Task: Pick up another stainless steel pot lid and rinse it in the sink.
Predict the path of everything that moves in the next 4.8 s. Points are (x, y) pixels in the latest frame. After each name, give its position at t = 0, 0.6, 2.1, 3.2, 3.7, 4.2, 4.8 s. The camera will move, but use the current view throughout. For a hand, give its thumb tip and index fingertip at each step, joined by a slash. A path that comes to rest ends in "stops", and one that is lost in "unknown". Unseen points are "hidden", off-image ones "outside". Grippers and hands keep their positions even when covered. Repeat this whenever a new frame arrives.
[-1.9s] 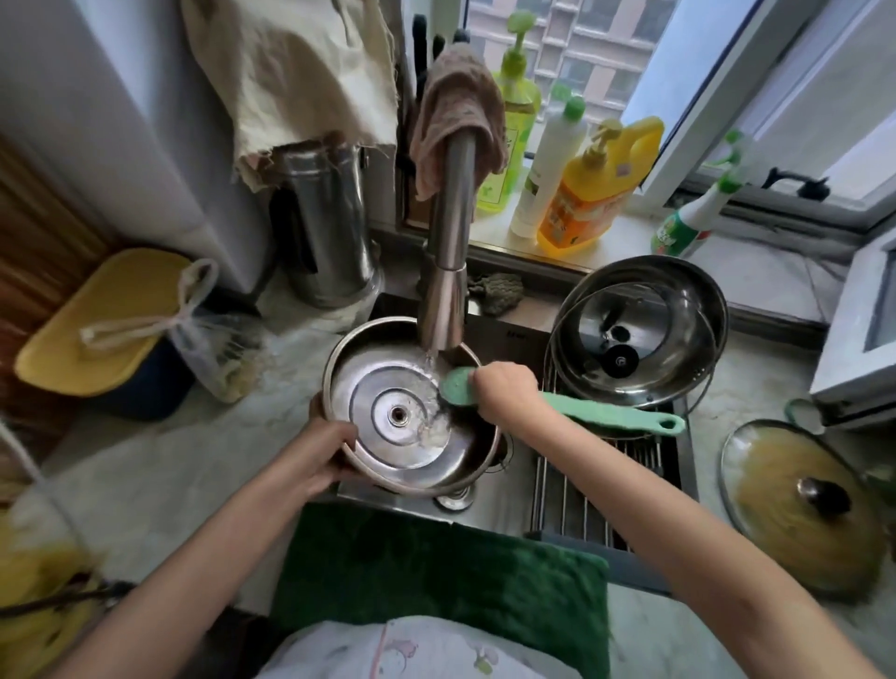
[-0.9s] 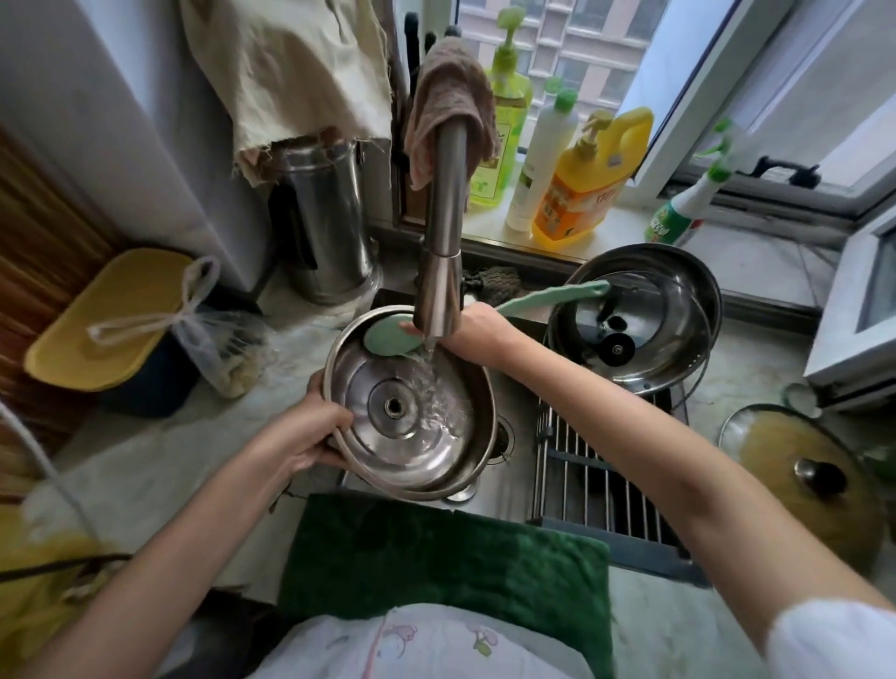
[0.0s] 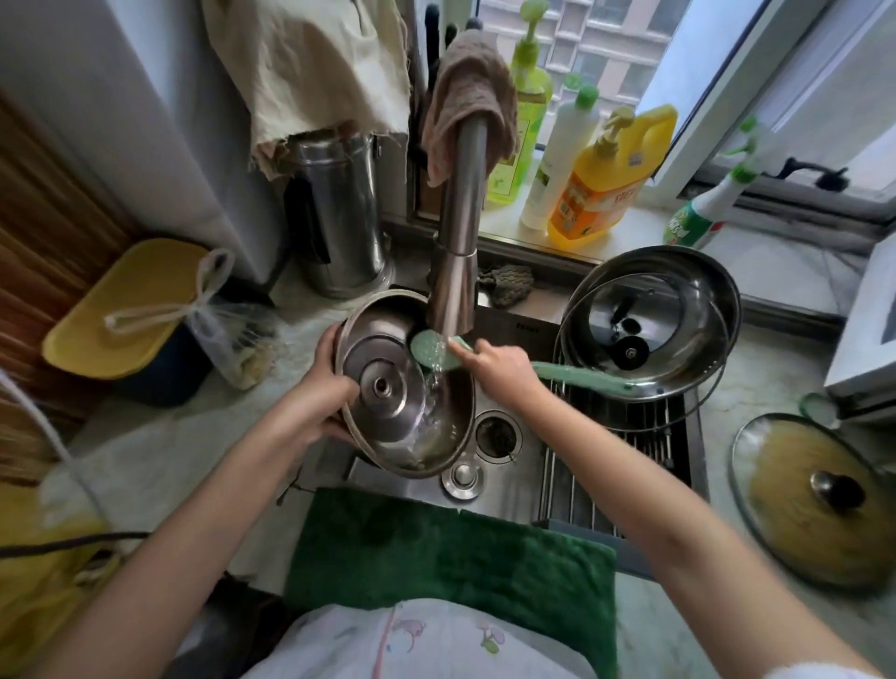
stainless steel pot lid: (402, 384) (398, 365) (418, 383) (454, 336) (486, 383) (468, 418) (439, 443)
green long-handled dish brush: (524, 368) (514, 443) (499, 468) (550, 422) (562, 432) (558, 469) (560, 475)
left hand: (350, 402)/(350, 328) (358, 394)/(337, 318) (378, 405)/(360, 326) (388, 390)/(385, 333) (501, 424)/(474, 377) (467, 431)/(456, 374) (459, 430)/(486, 401)
right hand: (481, 364)/(452, 338) (447, 424)/(442, 413) (446, 458)/(434, 447) (527, 363)/(536, 360) (559, 368)/(565, 372) (545, 420)/(541, 425) (528, 430)/(533, 432)

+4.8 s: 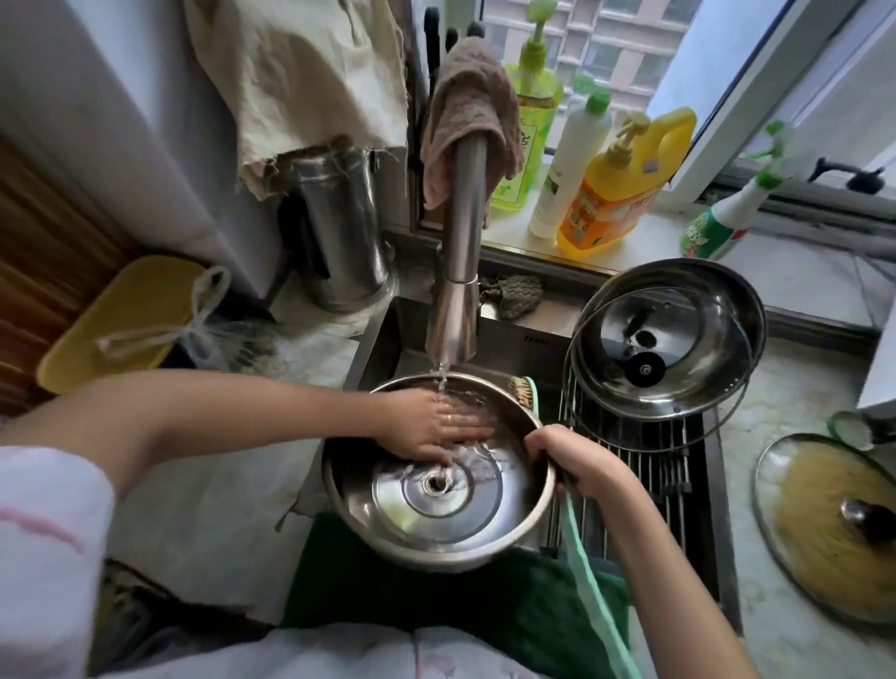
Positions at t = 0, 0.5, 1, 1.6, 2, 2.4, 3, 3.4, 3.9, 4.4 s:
stainless steel pot lid: (440, 472) (459, 464) (481, 421) (513, 399) (478, 411) (420, 379) (411, 375) (403, 373) (405, 367) (403, 364)
green long-handled dish brush: (567, 511) (582, 500) (562, 488) (579, 473) (540, 508) (555, 468) (492, 470) (538, 415) (524, 457) (528, 455)
left hand: (461, 459)/(489, 425) (462, 435)/(489, 408) (425, 425)/(427, 389) (463, 441)/(456, 419) (431, 402)/(398, 368) (370, 401)/(371, 360) (378, 406)/(361, 333) (361, 395)/(361, 310) (367, 395)/(357, 321) (371, 401)/(346, 325)
right hand: (534, 459)/(538, 464) (550, 448)/(553, 445) (554, 433)/(554, 436) (589, 415)/(590, 416) (543, 465)/(551, 463) (540, 392)/(546, 372) (446, 451)/(439, 448) (488, 391)/(473, 368) (451, 429)/(443, 424) (478, 412)/(465, 400)

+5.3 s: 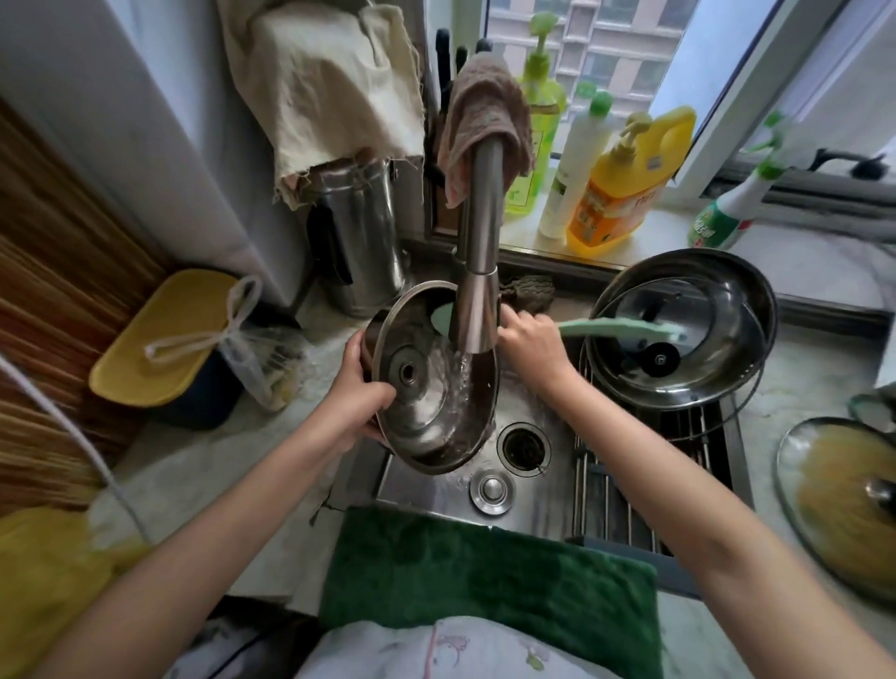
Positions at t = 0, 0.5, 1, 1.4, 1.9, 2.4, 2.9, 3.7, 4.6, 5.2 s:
stainless steel pot lid: (431, 377) (414, 365) (449, 330) (509, 358) (454, 373) (501, 384) (508, 395) (485, 392) (442, 414) (455, 399)
green long-handled dish brush: (560, 328) (553, 468) (532, 431) (627, 423) (513, 494) (581, 446) (587, 457) (597, 463) (563, 442) (586, 499)
left hand: (388, 399)/(375, 328) (379, 394)/(356, 340) (387, 396)/(392, 357) (445, 407)/(451, 414) (415, 384)/(387, 294) (486, 410)/(494, 367) (461, 385)/(488, 351) (478, 370)/(470, 386) (425, 371)/(420, 402) (412, 344)/(422, 364)
right hand: (510, 344)/(499, 332) (488, 422)/(497, 418) (514, 375)/(524, 378) (594, 354)/(604, 369) (497, 421)/(490, 431) (567, 384)/(569, 393) (572, 403)/(575, 409) (592, 369)/(574, 397) (506, 382)/(498, 361) (554, 413)/(553, 442)

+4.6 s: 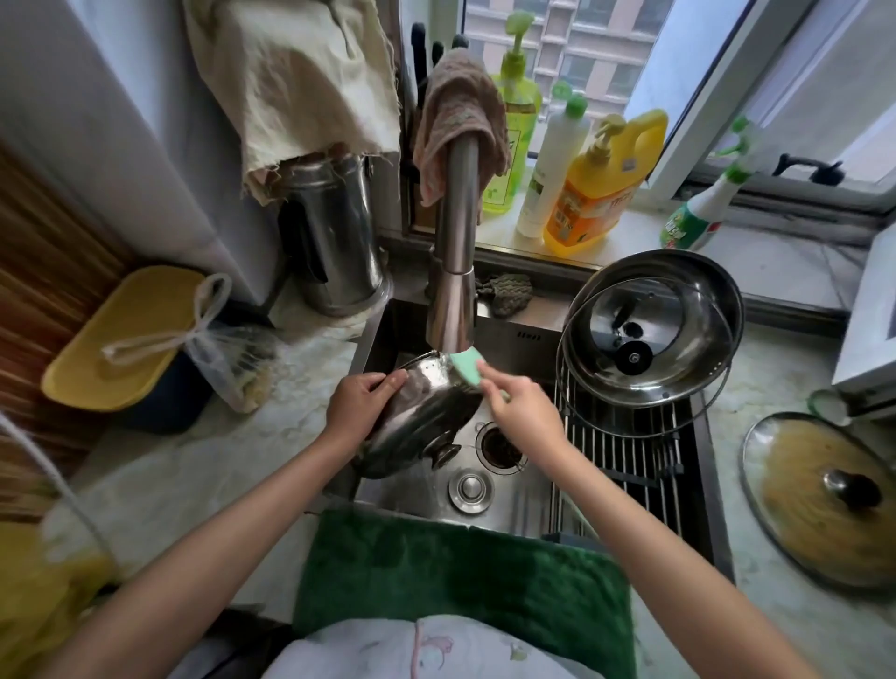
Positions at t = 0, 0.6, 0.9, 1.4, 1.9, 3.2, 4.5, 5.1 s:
stainless steel pot lid: (419, 414) (432, 399) (458, 398) (499, 398) (514, 385) (441, 440) (445, 439) (513, 398)
green long-handled dish brush: (539, 441) (562, 497) (575, 502) (561, 486) (550, 454) (507, 453) (509, 446) (568, 461)
left hand: (402, 371)/(397, 403) (388, 345)/(398, 364) (381, 351)/(420, 364) (436, 361)/(455, 375) (432, 355)/(436, 355) (486, 393)/(481, 373) (478, 386)/(479, 372) (436, 387)/(437, 369)
right hand: (483, 382)/(476, 361) (531, 412)/(530, 441) (556, 428)/(549, 428) (592, 406)/(553, 414) (600, 388)/(572, 401) (488, 379)/(478, 401) (484, 380)/(481, 411) (596, 369)/(571, 381)

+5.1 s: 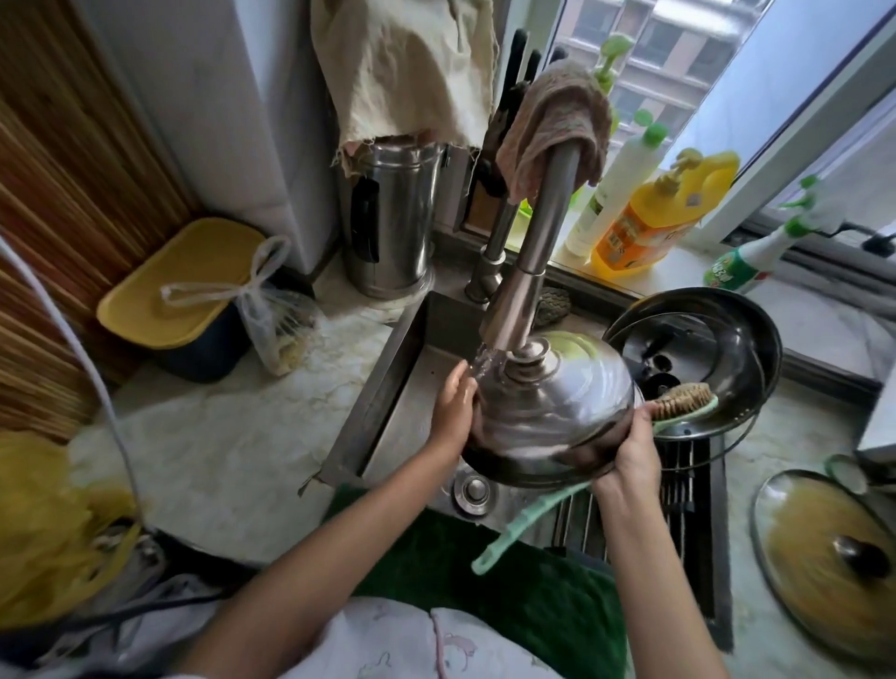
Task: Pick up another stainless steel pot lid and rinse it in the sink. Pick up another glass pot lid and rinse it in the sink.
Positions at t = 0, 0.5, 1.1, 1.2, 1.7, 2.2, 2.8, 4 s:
stainless steel pot lid: (547, 407) (564, 389) (712, 406) (718, 416) (701, 470) (676, 453) (684, 452) (683, 453)
green long-handled dish brush: (595, 477) (597, 466) (706, 506) (713, 513) (743, 522) (879, 607) (852, 595) (608, 509)
glass pot lid with yellow smears and black knob: (833, 566) (833, 566) (833, 566) (833, 566) (833, 566) (833, 566) (825, 593) (523, 462)
left hand: (471, 383)/(473, 366) (481, 350)/(497, 357) (555, 413)/(580, 409) (567, 418)/(590, 402) (627, 437)/(641, 420) (623, 420)/(625, 388) (620, 428)/(610, 376) (487, 441)/(506, 422)
right hand: (638, 392)/(609, 400) (665, 398)/(627, 408) (823, 486)/(775, 455) (822, 501)/(775, 464) (836, 490)/(779, 484) (874, 589)/outside (847, 585)/(891, 589) (551, 421)/(568, 411)

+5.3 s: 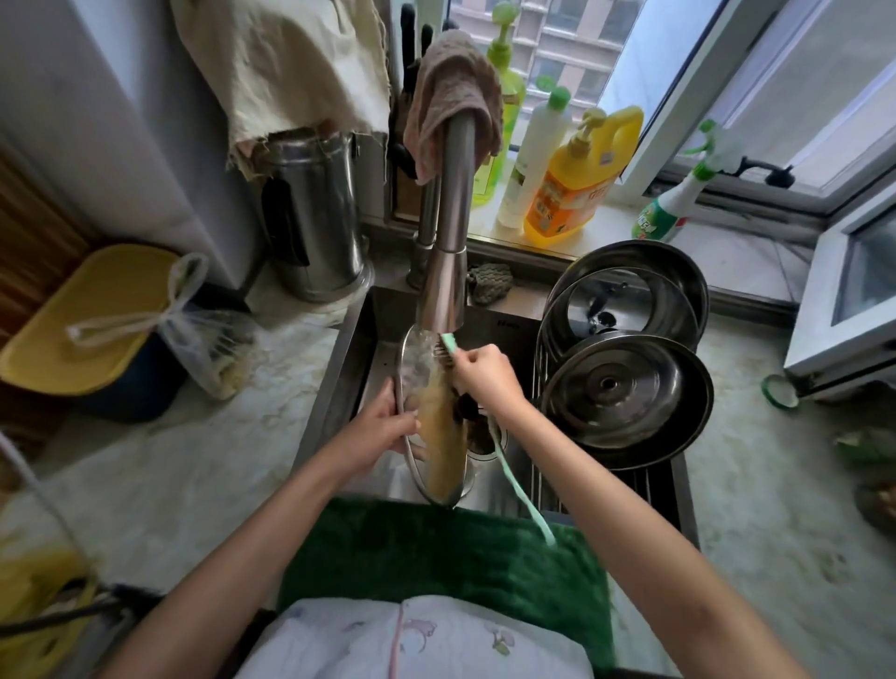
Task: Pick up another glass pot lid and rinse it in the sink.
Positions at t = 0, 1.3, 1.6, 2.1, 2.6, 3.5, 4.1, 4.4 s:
green long-handled dish brush: (491, 437) (488, 426) (462, 440) (476, 461) (500, 462) (527, 470) (494, 474) (490, 457)
glass pot lid with yellow smears and black knob: (435, 416) (410, 399) (408, 394) (408, 372) (404, 368) (403, 364) (386, 361) (370, 380)
left hand: (428, 421)/(433, 385) (393, 413)/(390, 385) (396, 405)/(404, 360) (392, 372)/(402, 334) (373, 369)/(386, 350) (364, 365)/(369, 355) (344, 363)/(343, 355) (308, 395)/(305, 363)
right hand: (454, 355)/(459, 386) (463, 359)/(468, 380) (447, 355)/(454, 370) (430, 387)/(424, 363) (444, 390)/(440, 362) (478, 404)/(476, 383) (449, 420)/(446, 394) (443, 386)/(440, 370)

